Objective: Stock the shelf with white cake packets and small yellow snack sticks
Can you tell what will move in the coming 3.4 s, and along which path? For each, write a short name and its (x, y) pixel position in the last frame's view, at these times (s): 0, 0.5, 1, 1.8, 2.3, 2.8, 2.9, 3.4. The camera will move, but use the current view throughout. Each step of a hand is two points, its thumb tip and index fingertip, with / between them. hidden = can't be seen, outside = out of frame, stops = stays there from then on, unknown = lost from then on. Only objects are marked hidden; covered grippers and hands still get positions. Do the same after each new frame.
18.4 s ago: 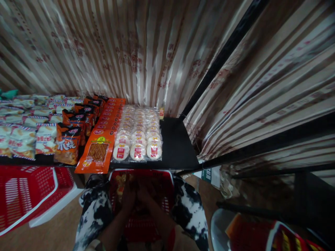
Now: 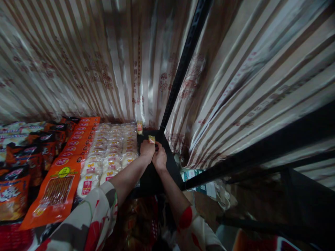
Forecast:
small yellow snack stick packet: (152, 140) (150, 130) (148, 128) (145, 126) stops
right hand: (155, 151)/(154, 143) (153, 138)/(153, 132) (151, 134)/(150, 129) (149, 135)/(147, 131) (147, 137)/(146, 128) (147, 138)/(144, 128) (147, 138)/(144, 129) (152, 138)/(150, 130)

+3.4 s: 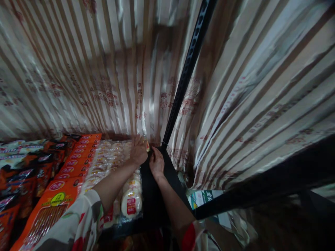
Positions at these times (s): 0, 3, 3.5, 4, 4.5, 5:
small yellow snack stick packet: hidden hidden hidden outside outside (157, 230)
left hand: (145, 149)/(146, 141) outside outside outside outside outside/(155, 244)

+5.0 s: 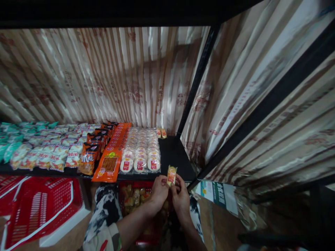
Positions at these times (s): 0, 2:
small yellow snack stick packet: (171, 176) (175, 145)
left hand: (167, 184)/(170, 181) (176, 150)/(175, 151)
right hand: (173, 183)/(175, 175) (175, 152)/(176, 146)

